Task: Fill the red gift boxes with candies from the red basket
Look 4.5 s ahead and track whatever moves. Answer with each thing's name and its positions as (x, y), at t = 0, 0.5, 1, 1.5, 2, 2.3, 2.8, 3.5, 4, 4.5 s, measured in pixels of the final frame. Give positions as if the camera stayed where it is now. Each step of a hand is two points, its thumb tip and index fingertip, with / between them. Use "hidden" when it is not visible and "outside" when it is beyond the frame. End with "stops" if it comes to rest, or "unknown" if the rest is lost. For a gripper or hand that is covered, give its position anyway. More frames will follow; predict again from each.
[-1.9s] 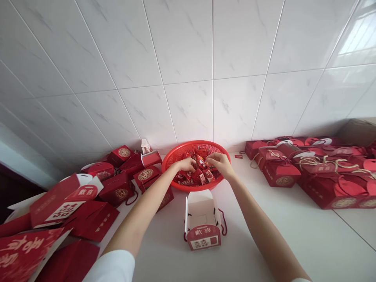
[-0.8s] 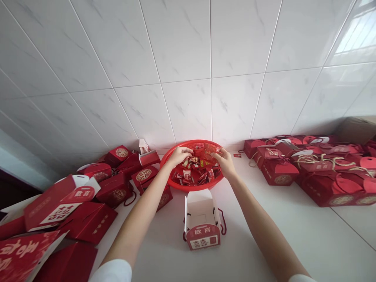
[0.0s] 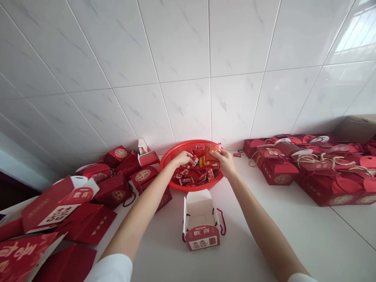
handful of red-wrapped candies with a large packet: (213, 151) (213, 153) (212, 153) (211, 153) (211, 154) (210, 153) (210, 154) (210, 154) (209, 155) (210, 166)
small red-wrapped candy: hidden hidden hidden hidden hidden hidden (192, 170) (192, 163) (189, 160) hidden
left hand: (196, 165)/(195, 161) (204, 151)/(211, 149) (187, 175)/(187, 170) (188, 175)/(188, 169) (182, 172)/(187, 171) (187, 177)/(192, 175) (191, 178)/(193, 177) (195, 169)/(187, 171) (194, 161)/(196, 154) (194, 194)/(197, 187)
right hand: (210, 151)/(211, 152) (209, 150)/(210, 150) (207, 154)/(209, 150) (207, 155)/(209, 151) (206, 155)/(208, 151) (206, 156)/(208, 152) (206, 156)/(208, 152) (206, 157)/(207, 150) (206, 158)/(206, 152) (210, 179)/(203, 166)

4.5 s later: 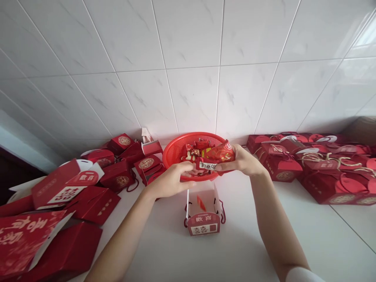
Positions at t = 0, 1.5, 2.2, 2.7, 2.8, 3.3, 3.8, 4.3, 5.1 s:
small red gift box with white lining and cord handles: (203, 212) (204, 224) (197, 214) (195, 212) (194, 212) (196, 211) (227, 210) (221, 205) (223, 202)
handful of red-wrapped candies with a large packet: (215, 157) (200, 228) hidden hidden hidden hidden hidden hidden hidden
left hand: (197, 184)/(201, 177) (188, 208)/(193, 206) (201, 222)/(198, 196) (194, 223)/(187, 210) (189, 231)/(183, 218) (190, 225)/(188, 224) (220, 231)/(211, 226) (214, 207)/(216, 176) (218, 199)/(219, 194)
right hand: (216, 169)/(208, 156) (218, 205)/(215, 194) (212, 208)/(205, 205) (202, 209)/(207, 196) (201, 209)/(208, 196) (205, 212)/(214, 199) (223, 198)/(232, 190) (228, 191)/(225, 184) (233, 200)/(234, 199)

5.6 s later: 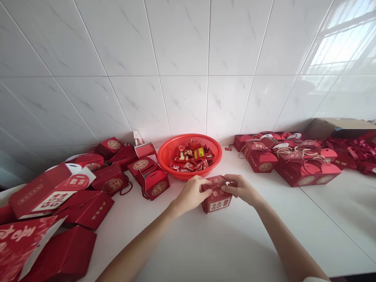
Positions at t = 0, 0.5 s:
left hand: (210, 190)/(214, 186) (201, 186)/(207, 176)

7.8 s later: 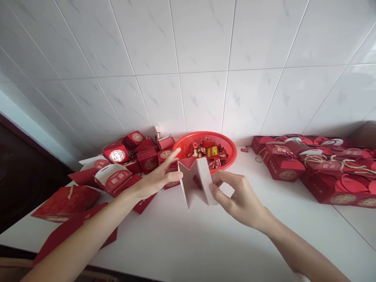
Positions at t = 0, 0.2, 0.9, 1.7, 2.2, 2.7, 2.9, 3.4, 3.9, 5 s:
red floral paper gift bag with lettering: (196, 183) (198, 182) (205, 213) (206, 197) stops
right hand: (212, 184)/(217, 196) (215, 179)/(212, 187) (213, 179)/(215, 188) (211, 144)/(214, 148) (213, 147)/(214, 149) (212, 144)/(213, 147) (213, 145)/(215, 150) (212, 148)/(215, 152) (212, 149)/(215, 152) (213, 144)/(214, 149)

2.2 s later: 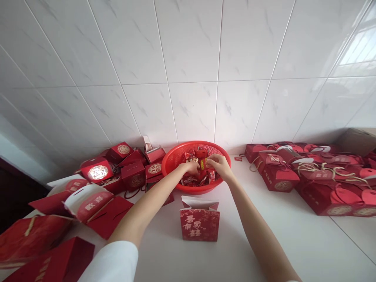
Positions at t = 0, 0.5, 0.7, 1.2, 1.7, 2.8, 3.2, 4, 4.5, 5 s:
handful of red and white candy packets: (203, 163) (201, 160) (203, 160) (204, 164) (204, 163) (205, 161) (204, 160) (205, 157) (210, 161) (212, 163)
left hand: (197, 178)/(198, 175) (204, 165)/(201, 158) (204, 167)/(205, 158) (187, 182)/(195, 178) (189, 183)/(193, 179) (205, 161)/(205, 159) (206, 160)/(207, 157) (202, 158)/(201, 152) (213, 169)/(208, 163) (215, 174)/(216, 176)
right hand: (206, 160)/(207, 162) (205, 158)/(205, 160) (205, 158)/(208, 164) (205, 162)/(208, 165) (205, 162)/(209, 165) (205, 158)/(207, 163) (206, 155)/(207, 161) (208, 155)/(210, 155) (214, 146)/(218, 158) (216, 148)/(218, 156)

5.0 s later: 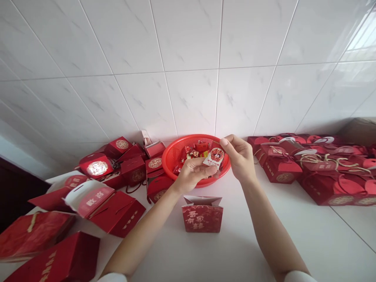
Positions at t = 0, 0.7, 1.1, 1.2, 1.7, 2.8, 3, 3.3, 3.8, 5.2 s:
handful of red and white candy packets: (214, 157) (222, 143) (221, 145) (221, 146) (222, 146) (218, 150) (221, 149) (226, 147) (234, 145) (231, 147)
left hand: (218, 168)/(218, 169) (183, 178)/(187, 176) (184, 180)/(187, 178) (185, 176)/(188, 173) (192, 169)/(191, 163) (219, 161)/(217, 157) (220, 158)/(218, 155) (222, 154)/(223, 152) (212, 172)/(211, 167) (203, 163)/(210, 161)
right hand: (220, 141)/(221, 150) (217, 142)/(219, 145) (214, 143)/(216, 147) (215, 143)/(217, 147) (216, 142)/(219, 146) (214, 145)/(214, 147) (218, 142)/(218, 144) (225, 138)/(226, 140) (232, 135)/(234, 139) (230, 135)/(228, 139)

